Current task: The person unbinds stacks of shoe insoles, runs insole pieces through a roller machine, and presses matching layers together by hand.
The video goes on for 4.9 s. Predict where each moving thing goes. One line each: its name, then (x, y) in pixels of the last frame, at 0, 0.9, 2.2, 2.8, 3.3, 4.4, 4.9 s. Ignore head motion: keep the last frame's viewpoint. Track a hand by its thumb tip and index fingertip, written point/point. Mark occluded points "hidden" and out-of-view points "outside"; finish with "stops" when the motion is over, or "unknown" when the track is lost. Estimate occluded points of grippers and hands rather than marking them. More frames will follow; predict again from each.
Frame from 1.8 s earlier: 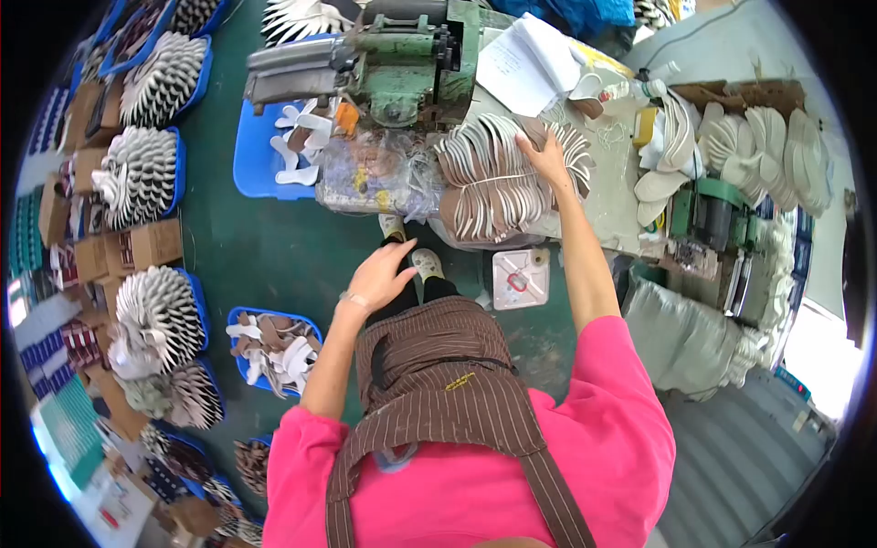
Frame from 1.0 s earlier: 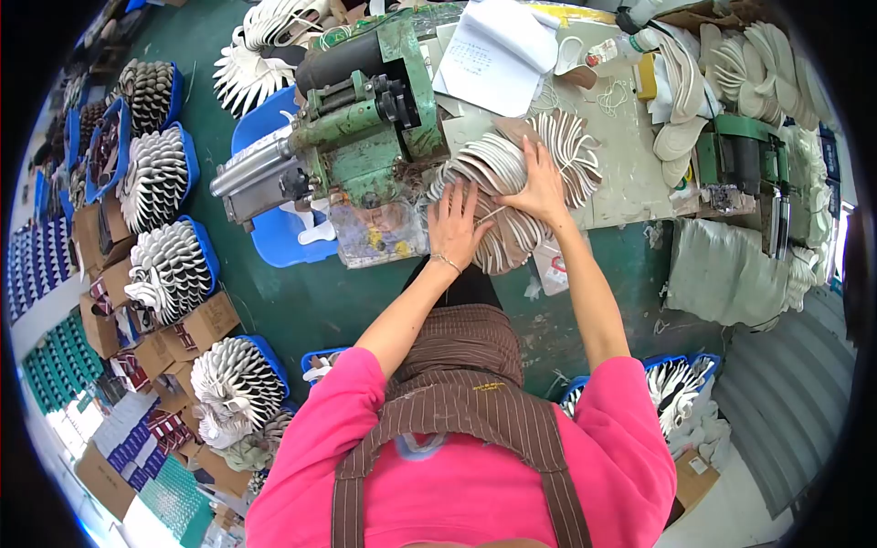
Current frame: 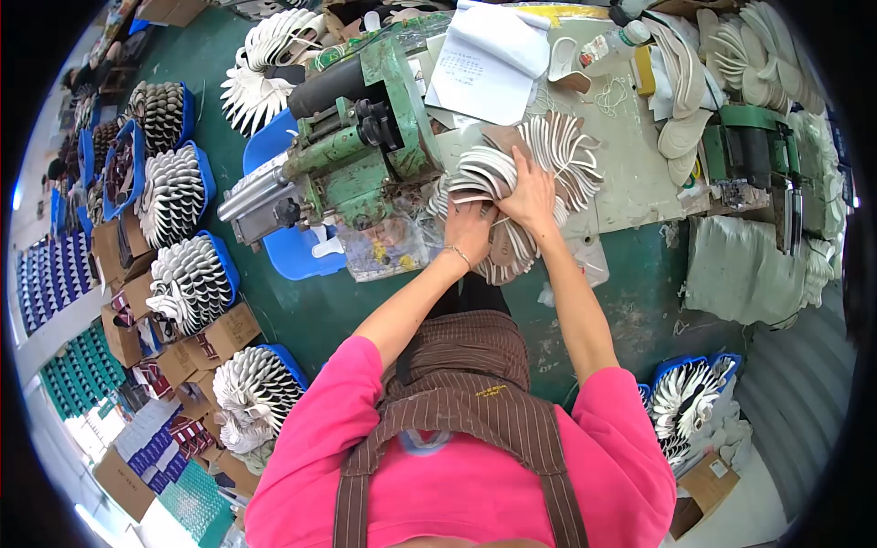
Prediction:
stack of brown insoles: (486, 185) (545, 184) (192, 314) (194, 320) (194, 321) (198, 298) (192, 303)
brown insole: hidden hidden hidden hidden hidden (224, 288) (238, 249)
left hand: (487, 231)/(495, 204) (545, 286)/(492, 195) (197, 323)/(199, 299) (195, 335)/(205, 299) (205, 332)/(189, 307) (183, 304)/(190, 281) (175, 309)/(188, 286)
right hand: (500, 195)/(518, 148) (529, 194)/(590, 163) (196, 361)/(184, 323) (198, 356)/(195, 324) (202, 351)/(204, 329) (237, 316)/(233, 299) (243, 275)/(246, 264)

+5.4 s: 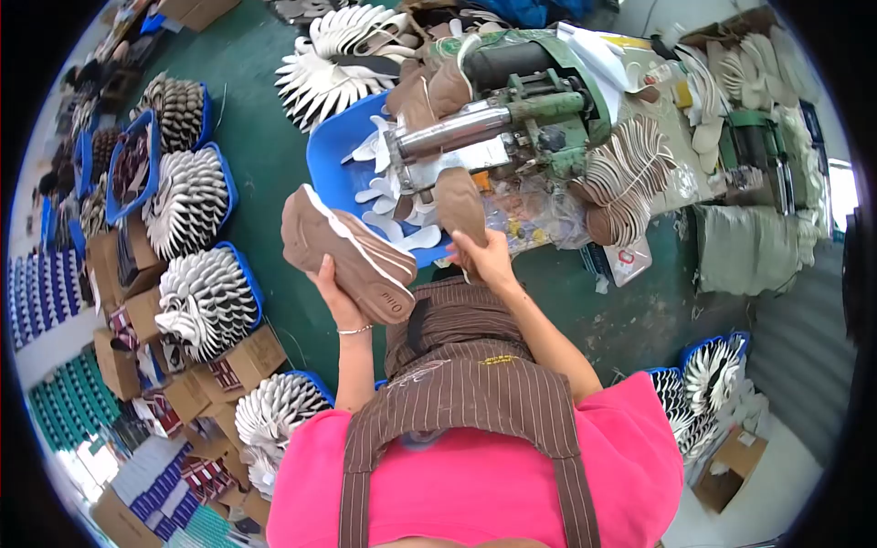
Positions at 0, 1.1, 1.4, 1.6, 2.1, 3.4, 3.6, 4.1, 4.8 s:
stack of brown insoles: (345, 255) (308, 295) (315, 273) (314, 252) (374, 217) (391, 227) (375, 234) (360, 232) (351, 244)
brown insole: hidden (363, 60) (339, 121) hidden hidden hidden hidden hidden hidden
brown insole: hidden hidden hidden hidden hidden (444, 211) (465, 197) hidden hidden
left hand: (320, 259)/(322, 237) (293, 306)/(290, 291) (310, 283)/(295, 272) (334, 255)/(292, 264) (397, 240)/(346, 214) (406, 268)/(382, 220) (396, 264)/(368, 225) (407, 254)/(338, 235) (358, 253)/(351, 232)
right hand: (455, 226)/(454, 228) (360, 65)/(373, 57) (329, 144)/(345, 130) (338, 261)/(335, 230) (419, 216)/(412, 210) (460, 213)/(453, 223) (478, 177)/(475, 185) (404, 261)/(409, 218) (479, 179)/(479, 171)

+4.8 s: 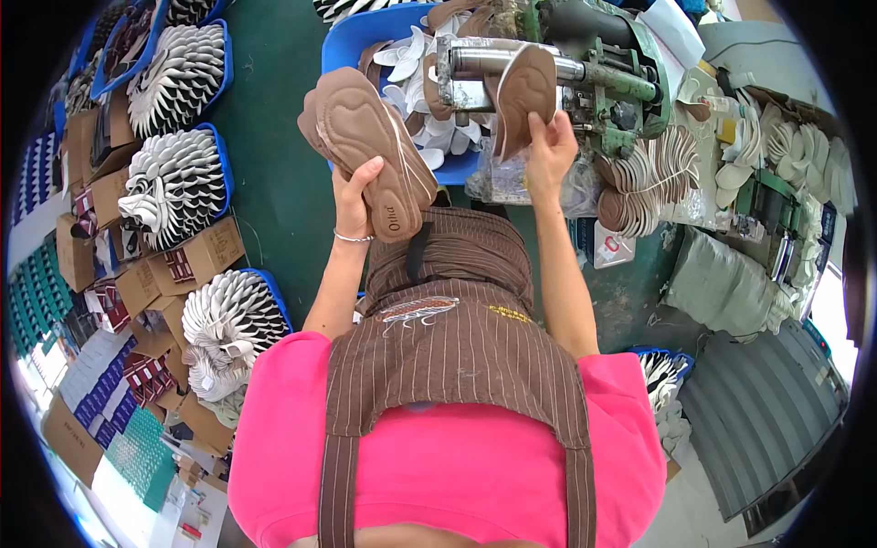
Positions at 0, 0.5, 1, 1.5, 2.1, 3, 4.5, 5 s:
stack of brown insoles: (367, 148) (388, 147) (419, 137) (412, 141) (351, 141) (408, 142) (371, 147) (394, 148)
brown insole: (523, 99) (506, 80) hidden hidden hidden hidden hidden hidden
brown insole: hidden hidden hidden (490, 126) (520, 109) hidden hidden hidden
brown insole: hidden hidden hidden hidden hidden hidden (517, 168) (509, 126)
left hand: (375, 160)/(369, 135) (407, 168)/(406, 140) (444, 180)/(402, 126) (457, 173)/(438, 134) (348, 149)/(393, 132) (439, 162)/(426, 131) (400, 152)/(404, 127) (422, 177)/(420, 145)
right hand: (531, 123)/(533, 115) (517, 116)/(516, 115) (458, 165)/(470, 143) (489, 151)/(491, 131) (525, 125)/(525, 119) (475, 162)/(484, 132) (524, 178)/(532, 176) (520, 127)/(517, 126)

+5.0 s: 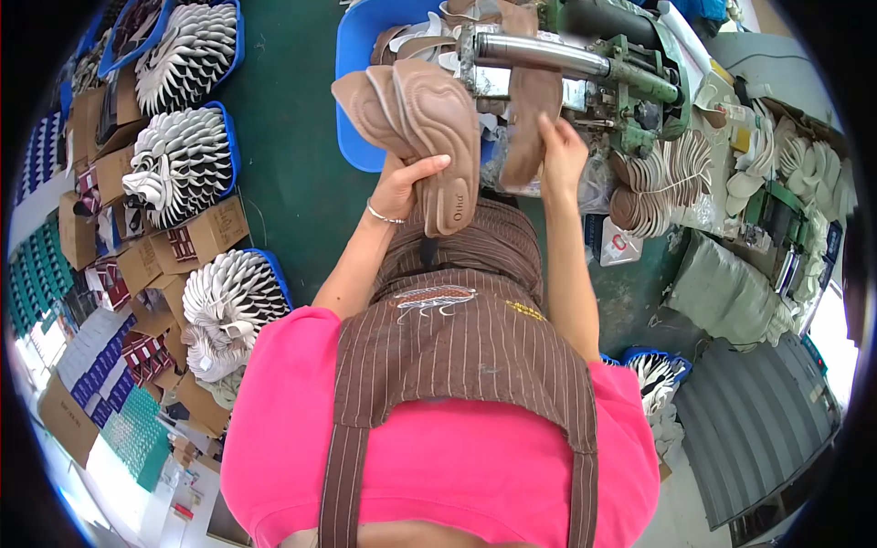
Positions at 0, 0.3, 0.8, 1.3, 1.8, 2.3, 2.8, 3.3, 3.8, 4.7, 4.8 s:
stack of brown insoles: (415, 130) (419, 124) (404, 130) (419, 129) (424, 138) (418, 137) (394, 128) (428, 134) (419, 143) hidden hidden
brown insole: hidden (467, 121) (539, 120) (522, 75) hidden hidden hidden hidden hidden hidden hidden
left hand: (443, 161)/(441, 129) (468, 161)/(446, 125) (420, 145)/(439, 128) (439, 160)/(440, 130) (432, 145)/(453, 137) (404, 138)/(444, 145) (394, 136)/(435, 127) (440, 142)/(446, 143) (440, 141)/(441, 136) (454, 154)/(449, 135) (461, 157)/(457, 139)
right hand: (542, 118)/(539, 117) (476, 146)/(477, 125) (542, 136)/(547, 125) (497, 122)/(489, 126) (496, 120)/(491, 117) (527, 110)/(524, 110) (467, 164)/(469, 149) (454, 151)/(459, 144) (509, 120)/(513, 112) (508, 125)/(503, 124) (511, 171)/(511, 159)

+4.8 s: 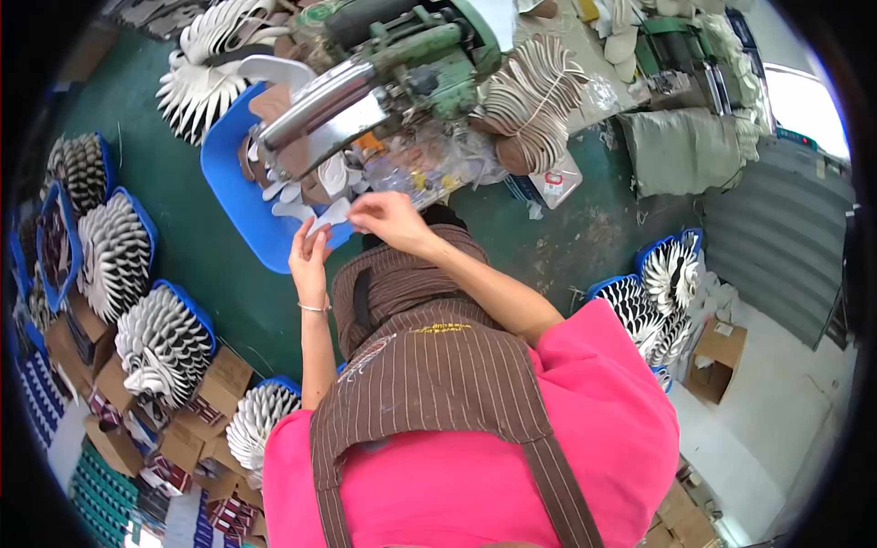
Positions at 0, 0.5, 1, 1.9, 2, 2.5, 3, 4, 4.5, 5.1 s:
stack of brown insoles: (521, 126) (513, 122) (529, 115) (459, 156) (405, 175) (314, 217) (268, 238) (297, 223) (286, 231) (289, 220)
tied bundle of brown insoles: (547, 79) (547, 79) (552, 75) (532, 112) stops
brown insole: hidden hidden hidden hidden hidden hidden hidden (290, 214) (315, 147) hidden
left hand: (320, 233)/(312, 219) (473, 176)/(452, 160) (573, 119)/(556, 109) (595, 205)/(508, 126) (518, 211)/(433, 152) (333, 239)/(304, 220) (260, 253)/(260, 221) (286, 236)/(286, 208) (267, 238)/(283, 213) (299, 230)/(279, 212)
right hand: (357, 218)/(355, 206) (511, 129)/(533, 86) (575, 82)/(580, 78) (545, 190)/(552, 72) (504, 216)/(483, 107) (336, 232)/(337, 179) (369, 194)/(371, 184) (301, 224)/(300, 174) (330, 157)/(328, 142) (311, 224)/(312, 225)

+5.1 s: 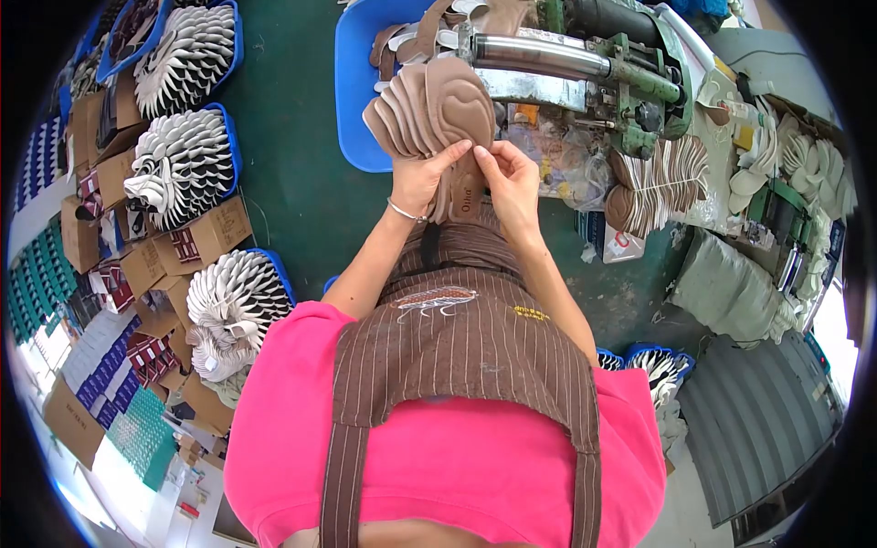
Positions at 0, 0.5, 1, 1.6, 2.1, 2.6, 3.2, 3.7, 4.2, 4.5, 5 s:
stack of brown insoles: (432, 126) (433, 145) (433, 142) (439, 140) (432, 142) (434, 128) (433, 137) (447, 130) (451, 134) (491, 142) hidden
brown insole: (462, 126) (533, 94) hidden hidden hidden hidden hidden hidden hidden hidden hidden
brown insole: hidden hidden hidden (469, 136) (523, 70) hidden hidden hidden hidden hidden hidden
left hand: (463, 146)/(450, 116) (452, 143)/(465, 129) (462, 152)/(458, 124) (465, 150)/(455, 126) (437, 131)/(451, 121) (453, 130)/(439, 115) (427, 117)/(445, 116) (420, 119)/(451, 132) (446, 121)/(453, 139) (477, 134)/(478, 131) (524, 178)/(524, 168)
right hand: (481, 149)/(477, 151) (542, 108)/(538, 112) (480, 161)/(483, 147) (478, 155)/(475, 157) (517, 101)/(515, 113) (462, 152)/(463, 151) (496, 127)/(489, 124) (513, 148)/(518, 149) (466, 153)/(466, 151) (504, 164)/(507, 161) (586, 186)/(588, 175)

